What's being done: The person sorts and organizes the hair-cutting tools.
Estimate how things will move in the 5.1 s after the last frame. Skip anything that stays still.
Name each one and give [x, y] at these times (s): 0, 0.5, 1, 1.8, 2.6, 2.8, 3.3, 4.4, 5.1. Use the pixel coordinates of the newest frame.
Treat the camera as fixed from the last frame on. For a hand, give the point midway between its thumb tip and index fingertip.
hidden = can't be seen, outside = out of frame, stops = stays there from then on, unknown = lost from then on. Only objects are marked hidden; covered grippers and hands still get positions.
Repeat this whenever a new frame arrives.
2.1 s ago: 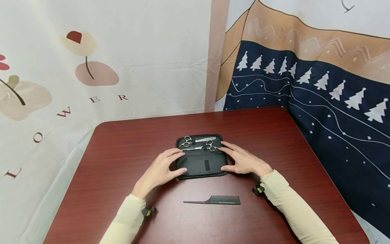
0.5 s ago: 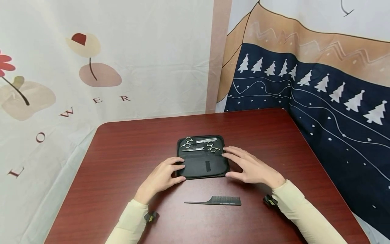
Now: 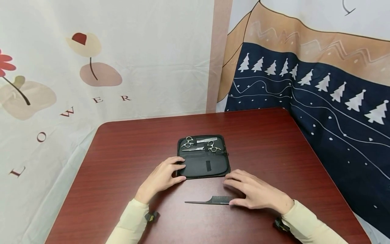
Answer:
black tail comb: [216, 201] [216, 201] [216, 201] [216, 200] [215, 197] [215, 196] [212, 187] [203, 154] [204, 153]
right hand: [221, 194] [221, 203] [222, 202] [225, 202] [227, 197] [227, 197] [224, 187] [216, 155] [216, 154]

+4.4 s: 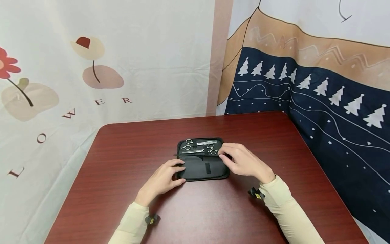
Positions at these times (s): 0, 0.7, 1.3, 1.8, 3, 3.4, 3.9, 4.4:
black tail comb: [202, 156] [203, 155] [204, 151] [204, 153] [203, 158] [203, 158] [202, 158] [193, 152]
left hand: [178, 175] [178, 173] [171, 152] [186, 154] [187, 158] [186, 158] [186, 158] [176, 155]

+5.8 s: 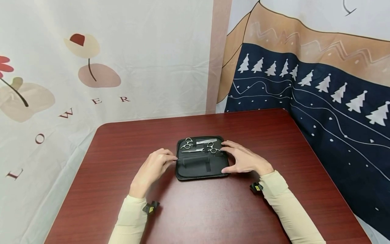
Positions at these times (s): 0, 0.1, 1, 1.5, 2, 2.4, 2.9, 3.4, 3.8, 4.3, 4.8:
black tail comb: [183, 160] [183, 161] [179, 167] [181, 167] [184, 167] [186, 167] [194, 167] [199, 166] [202, 166] stops
left hand: [169, 161] [169, 162] [167, 167] [168, 167] [171, 167] [174, 167] [182, 167] [188, 167] stops

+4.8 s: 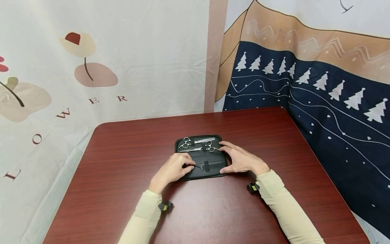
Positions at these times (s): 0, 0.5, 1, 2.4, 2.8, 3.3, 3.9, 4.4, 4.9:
left hand: [189, 166] [175, 148] [171, 141] [176, 140] [175, 139] [175, 138] [174, 137] [174, 139] [173, 144]
right hand: [215, 161] [215, 161] [214, 161] [214, 161] [214, 161] [214, 161] [219, 151] [221, 157] [223, 167]

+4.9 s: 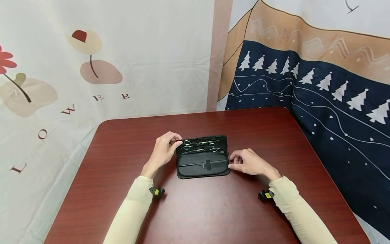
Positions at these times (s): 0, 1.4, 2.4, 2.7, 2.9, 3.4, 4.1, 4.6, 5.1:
black zippered scissors case: [203, 157] [203, 163] stops
left hand: [176, 142] [177, 164] [178, 177] [180, 173] [184, 165] stops
right hand: [225, 165] [223, 170] [222, 169] [222, 169] [222, 168] [223, 167] [224, 167] [226, 157] [223, 153]

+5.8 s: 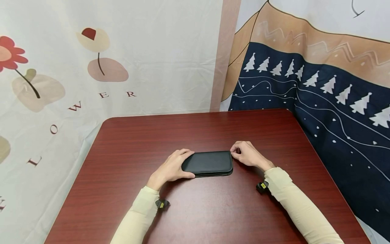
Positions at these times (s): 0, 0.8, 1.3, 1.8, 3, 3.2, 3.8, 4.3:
right hand: [226, 153] [228, 157] [232, 161] [232, 169] [221, 179] [220, 179] [209, 180] [202, 180]

